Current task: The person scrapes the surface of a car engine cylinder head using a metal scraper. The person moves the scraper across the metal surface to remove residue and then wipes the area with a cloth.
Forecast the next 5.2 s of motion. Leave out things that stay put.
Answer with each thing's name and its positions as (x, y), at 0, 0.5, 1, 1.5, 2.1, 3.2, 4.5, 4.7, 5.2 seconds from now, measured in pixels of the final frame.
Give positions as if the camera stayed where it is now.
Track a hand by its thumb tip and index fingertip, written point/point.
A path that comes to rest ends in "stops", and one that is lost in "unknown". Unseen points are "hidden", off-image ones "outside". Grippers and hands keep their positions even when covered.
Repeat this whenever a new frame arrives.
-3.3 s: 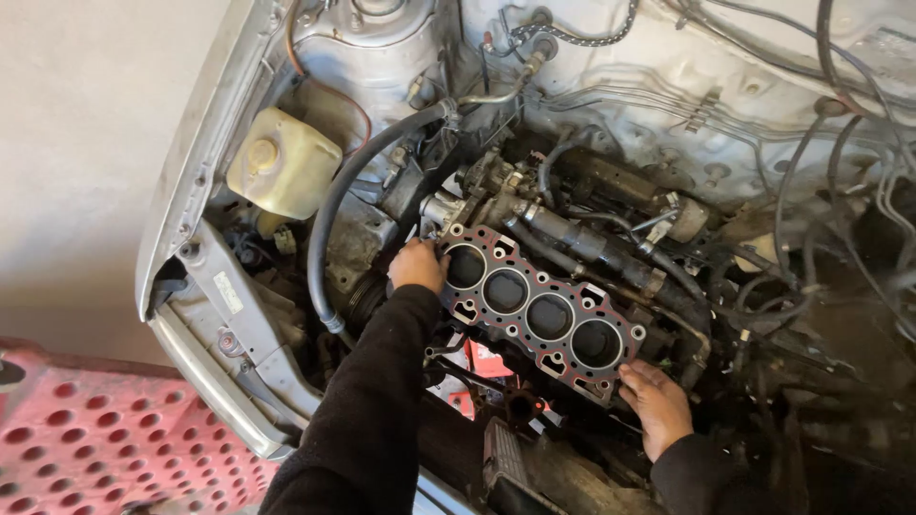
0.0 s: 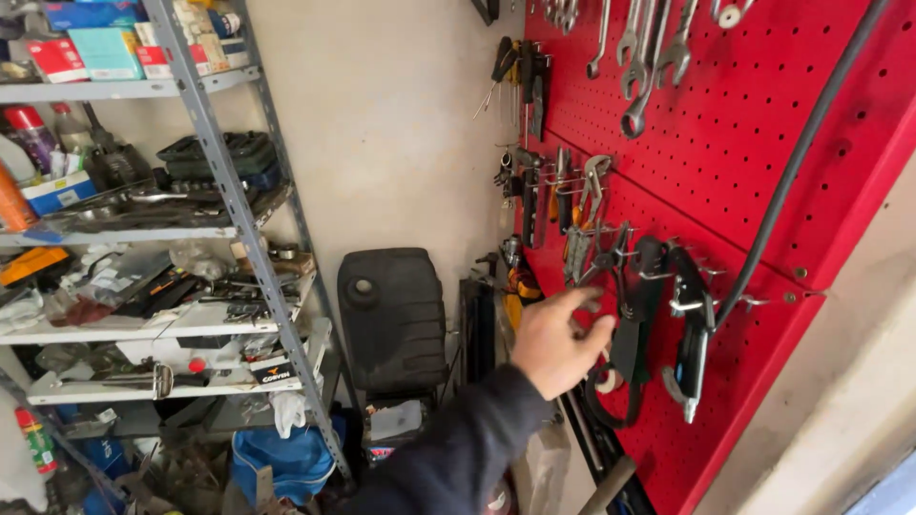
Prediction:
metal scraper with black and red handle: (640, 308) (607, 301) (402, 463) outside outside outside outside outside outside
left hand: (611, 322)/(600, 294) (613, 302)/(596, 281) (434, 482)/(385, 426) outside outside outside outside outside outside

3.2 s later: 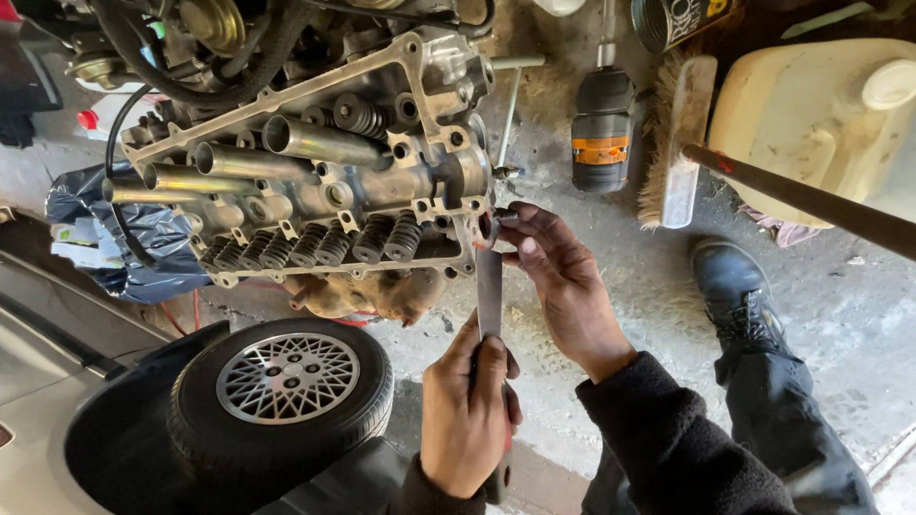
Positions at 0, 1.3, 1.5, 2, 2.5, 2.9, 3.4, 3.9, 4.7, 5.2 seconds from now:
metal scraper with black and red handle: (492, 358) (500, 358) (507, 355) (513, 307) (548, 284) (538, 283) (544, 298) stops
left hand: (494, 342)/(505, 316) (503, 347)/(512, 314) (510, 343)/(521, 310) (519, 314)/(525, 278) (469, 303)/(438, 265) (446, 300)/(443, 261) stops
right hand: (522, 243)/(511, 213) (495, 277)/(482, 252) (495, 275)/(485, 251) (496, 319)/(510, 263) (513, 311)/(499, 251) (498, 314)/(484, 256) (499, 320)/(491, 271) (499, 317)/(493, 266) stops

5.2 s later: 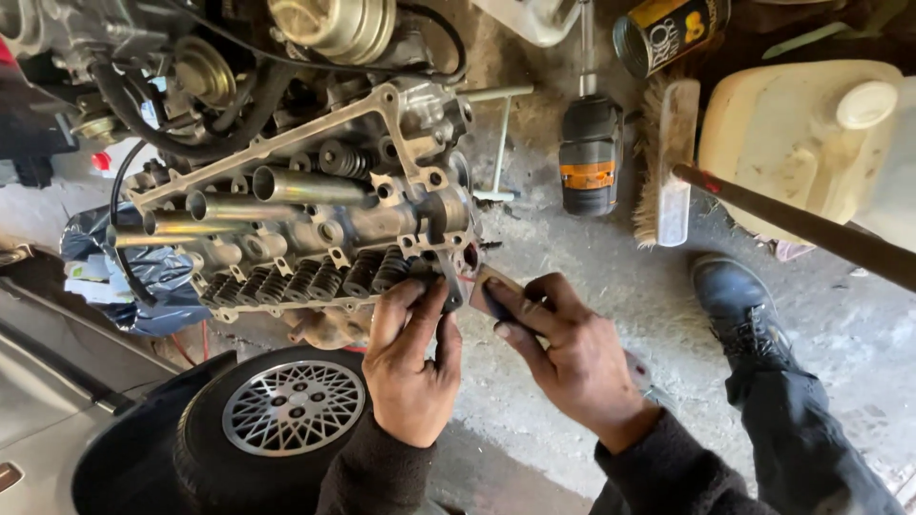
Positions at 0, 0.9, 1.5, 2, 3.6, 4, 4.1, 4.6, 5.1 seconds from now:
metal scraper with black and red handle: (544, 320) (517, 311) (512, 295) (504, 289) hidden (449, 446) (448, 448) (493, 390) (501, 361)
right hand: (500, 332)/(491, 283) (487, 315)/(483, 261) (487, 300)/(480, 250) (491, 298)/(481, 246) (491, 286)/(500, 278) (540, 387)/(541, 364) (507, 385)/(491, 349) (522, 292)/(501, 287) (523, 305)/(504, 299)

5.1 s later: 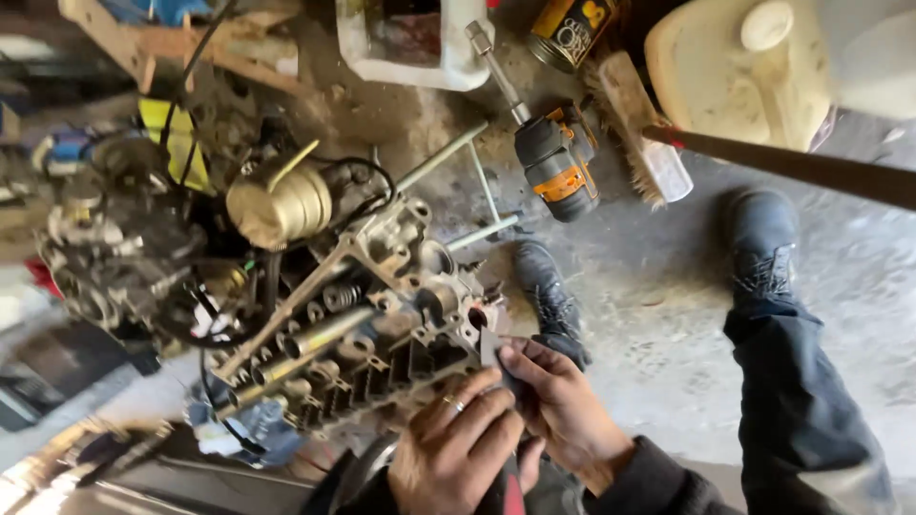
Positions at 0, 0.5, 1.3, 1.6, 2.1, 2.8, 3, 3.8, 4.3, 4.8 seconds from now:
metal scraper with black and red handle: (499, 418) (490, 423) (476, 407) (472, 411) (463, 427) (473, 406) (480, 401) (476, 401) (455, 410) (471, 396)
left hand: (529, 442)/(514, 410) (517, 453)/(492, 445) (497, 426)/(486, 409) (496, 417)/(485, 399) (479, 471)/(462, 461) (498, 430)/(483, 416) (504, 423)/(491, 409) (502, 413)/(490, 403) (492, 456)/(465, 446) (498, 413)/(488, 404)
right hand: (510, 349)/(493, 350) (501, 344)/(482, 329) (503, 332)/(460, 315) (500, 335)/(459, 319) (459, 335)/(458, 330) (494, 319)/(458, 315) (496, 315)/(459, 314) (503, 318)/(460, 316) (463, 323)/(460, 303) (495, 296)/(478, 297)

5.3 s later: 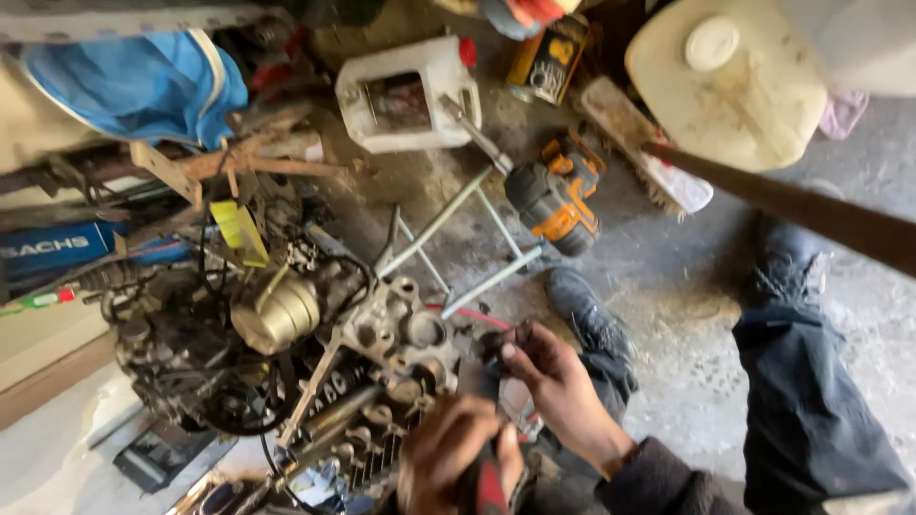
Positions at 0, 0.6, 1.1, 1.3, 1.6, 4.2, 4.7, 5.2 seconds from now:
metal scraper with black and red handle: (484, 429) (475, 426) (482, 435) (513, 445) (529, 421) hidden hidden hidden
left hand: (514, 411)/(500, 411) (505, 427)/(493, 424) (511, 468)/(493, 461) (540, 512)/(515, 497) (565, 500)/(542, 481) unknown
right hand: (503, 346)/(500, 348) (502, 349)/(491, 347) (503, 345)/(494, 355) (494, 359)/(490, 352) (520, 347)/(518, 356) (485, 363)/(475, 338) (526, 317)/(518, 300) (496, 360)/(486, 349)

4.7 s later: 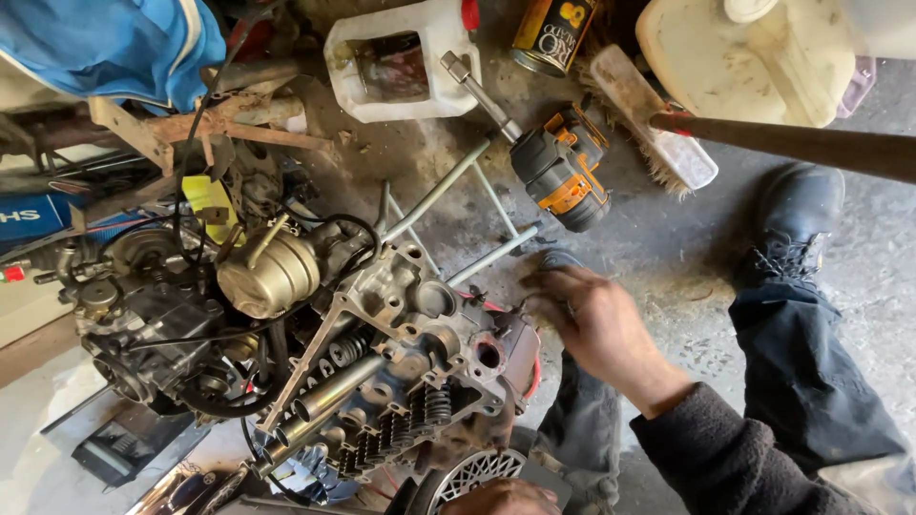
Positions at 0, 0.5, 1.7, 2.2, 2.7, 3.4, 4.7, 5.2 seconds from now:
right hand: (544, 301)/(536, 283) (511, 345)/(500, 333) (548, 277)/(552, 261) (504, 347)/(491, 333) (536, 316)/(532, 294) (488, 318)/(493, 312) (569, 334)/(563, 308) (520, 375)/(482, 351)

